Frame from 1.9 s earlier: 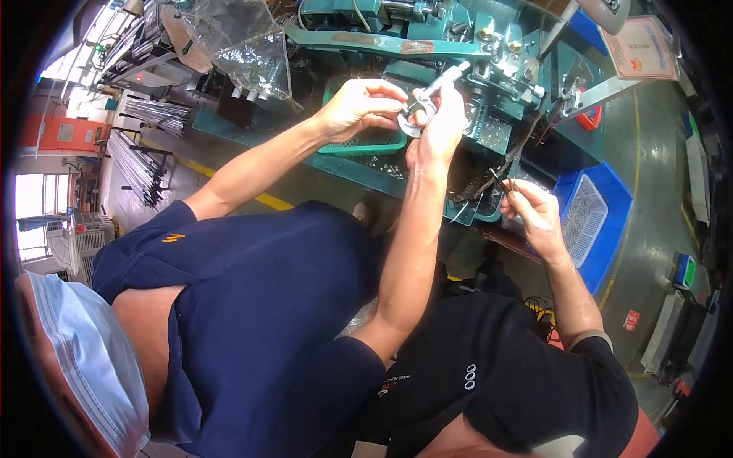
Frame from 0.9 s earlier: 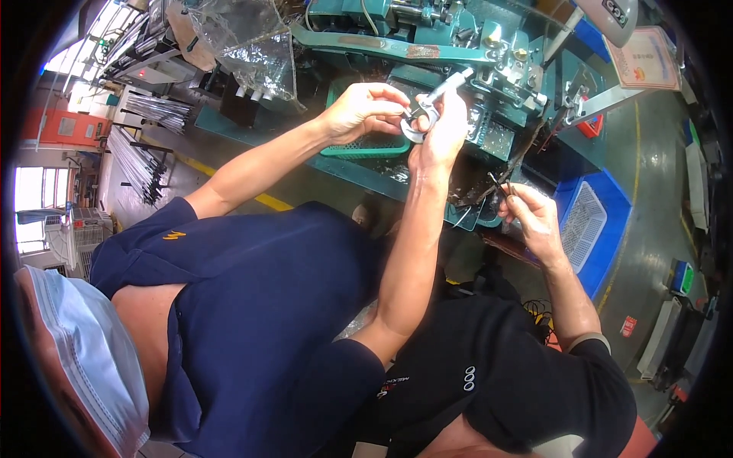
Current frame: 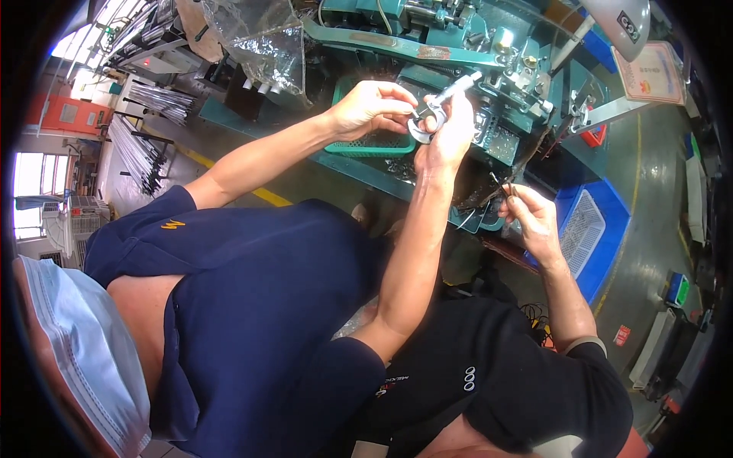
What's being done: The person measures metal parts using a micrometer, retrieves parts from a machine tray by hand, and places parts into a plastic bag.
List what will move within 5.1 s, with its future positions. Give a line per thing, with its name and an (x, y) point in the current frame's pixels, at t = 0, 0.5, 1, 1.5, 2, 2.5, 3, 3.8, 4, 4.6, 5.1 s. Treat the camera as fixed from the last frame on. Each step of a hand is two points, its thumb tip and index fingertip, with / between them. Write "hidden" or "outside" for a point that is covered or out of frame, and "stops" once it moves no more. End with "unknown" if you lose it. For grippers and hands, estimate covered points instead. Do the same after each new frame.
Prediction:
thin metal hex keys: (502, 187) (502, 185) (502, 184) (501, 185) (499, 187) (498, 188) (474, 123) hidden hidden hidden (451, 119)
left hand: (426, 109)/(426, 100) (427, 108)/(426, 98) (425, 105)/(423, 96) (424, 109)/(424, 98) (424, 108)/(425, 98) (427, 109)/(428, 98) (427, 104)/(431, 95) (419, 105)/(419, 95) (419, 107)/(422, 95) (415, 118)/(417, 106) (366, 62)/(361, 51)

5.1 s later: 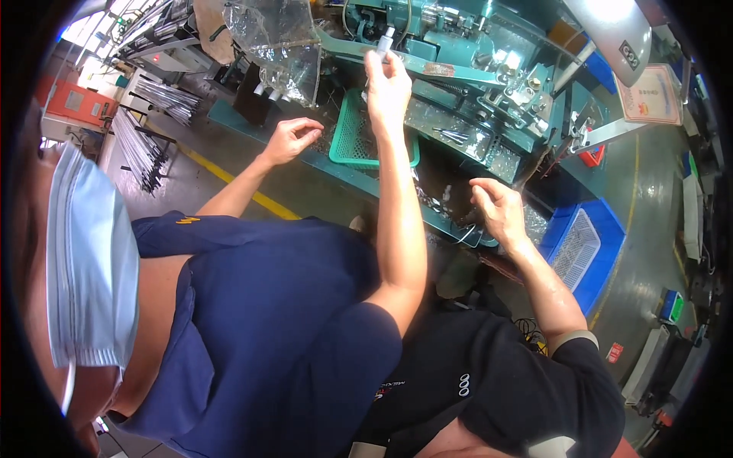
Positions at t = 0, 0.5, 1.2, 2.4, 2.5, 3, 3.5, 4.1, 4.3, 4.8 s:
small machined metal part: hidden hidden hidden hidden hidden hidden (522, 268) (536, 278) (538, 274) (536, 270)
left hand: (376, 77)/(372, 65) (359, 270)/(361, 265) (395, 303)/(393, 300) (402, 273)/(400, 273) (402, 272)/(401, 273) (407, 271)/(406, 269) (515, 272)/(515, 263) (533, 285)/(537, 274) (535, 283)/(537, 272) (535, 277)/(535, 265)
right hand: (475, 189)/(472, 181) (487, 187)/(483, 177) (571, 230)/(568, 224) (579, 265)/(577, 261) (579, 265)/(577, 261) (577, 265)/(576, 259) (544, 267)/(538, 257) (535, 281)/(533, 277) (537, 279)/(533, 280) (540, 270)/(535, 269)

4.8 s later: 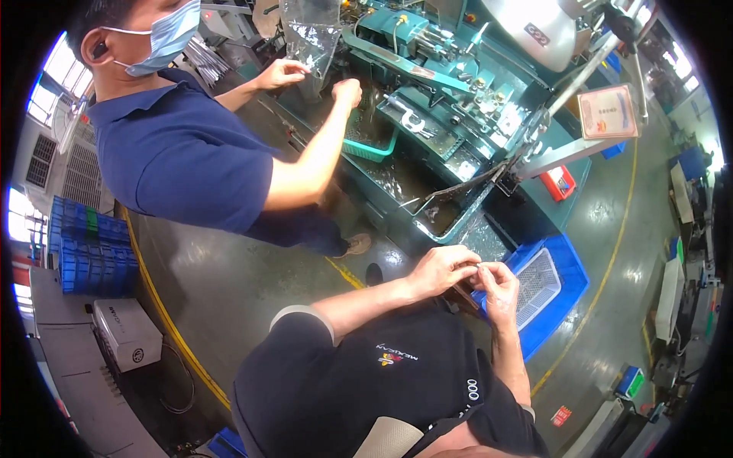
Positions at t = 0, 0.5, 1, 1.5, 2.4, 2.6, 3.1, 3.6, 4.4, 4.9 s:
small machined metal part: (478, 266) (481, 256) (477, 244) (463, 230) (461, 218) (463, 214) (462, 210) (462, 212) stops
left hand: (475, 270)/(476, 259) (476, 260)/(480, 249) (471, 246)/(473, 239) (456, 233)/(458, 227) (453, 218)/(454, 215) (454, 214)/(452, 211) (455, 210)/(452, 208) (453, 209)/(452, 206) (454, 214)/(451, 212) (453, 215)/(451, 213)
right hand: (482, 267)/(477, 267) (484, 260)/(480, 259) (480, 245)/(475, 247) (467, 234)/(465, 236) (464, 223)/(462, 228) (466, 219)/(463, 223) (466, 217)/(461, 219) (464, 217)/(460, 220) (463, 222)/(458, 226) (463, 223)/(459, 228)

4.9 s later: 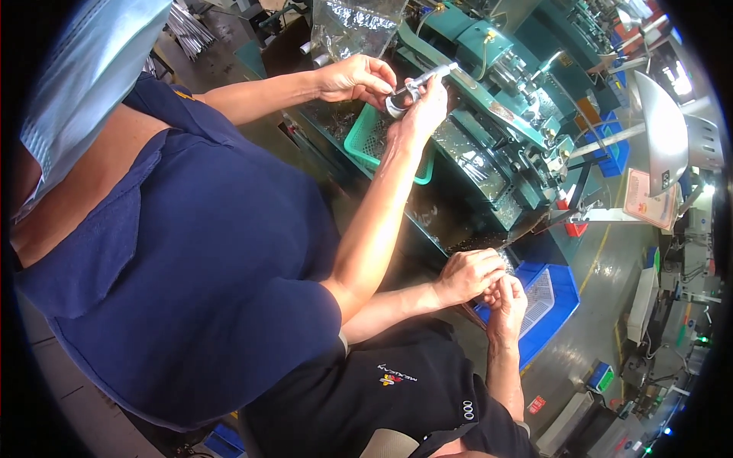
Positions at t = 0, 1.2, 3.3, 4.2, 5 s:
small machined metal part: (505, 273) (505, 274) hidden hidden (467, 237)
left hand: (500, 272)/(497, 269) (499, 272)/(498, 269) (441, 283)/(440, 273) (444, 269)/(443, 261) (453, 205)/(453, 195)

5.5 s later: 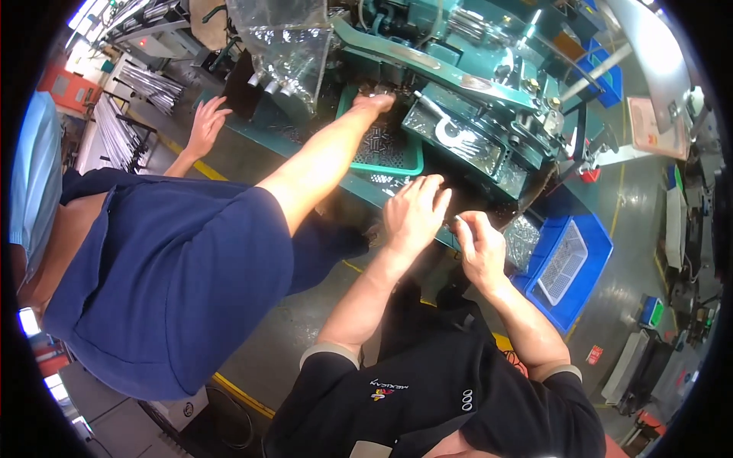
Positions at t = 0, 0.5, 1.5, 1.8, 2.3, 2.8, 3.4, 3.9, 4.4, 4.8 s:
small machined metal part: (457, 218) (444, 216) (471, 221) (472, 222) (464, 220) (460, 218) (460, 215) (464, 214) stops
left hand: (446, 191)/(439, 180) (436, 176)/(425, 165) (446, 184)/(442, 159) (448, 189)/(444, 170) (377, 105)/(377, 94) (421, 129)/(419, 114) (442, 182)/(436, 161) (445, 181)/(438, 163) stops
right hand: (459, 222)/(461, 218) (446, 220)/(450, 216) (474, 225)/(473, 221) (473, 226)/(473, 222) (467, 225)/(470, 220) stops

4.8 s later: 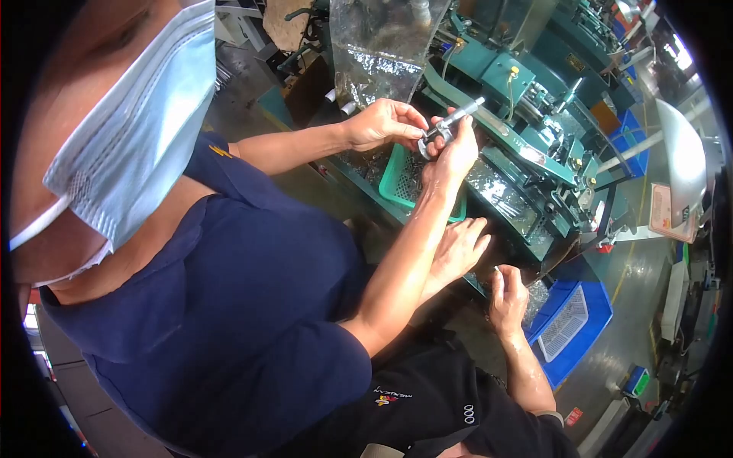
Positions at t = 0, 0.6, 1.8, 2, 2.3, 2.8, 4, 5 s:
left hand: (487, 235)/(483, 221) (479, 235)/(475, 221) (483, 234)/(478, 220) (484, 233)/(480, 219) (480, 236)/(478, 219) (540, 199)/(535, 185) (480, 232)/(476, 217) (486, 236)/(480, 224)

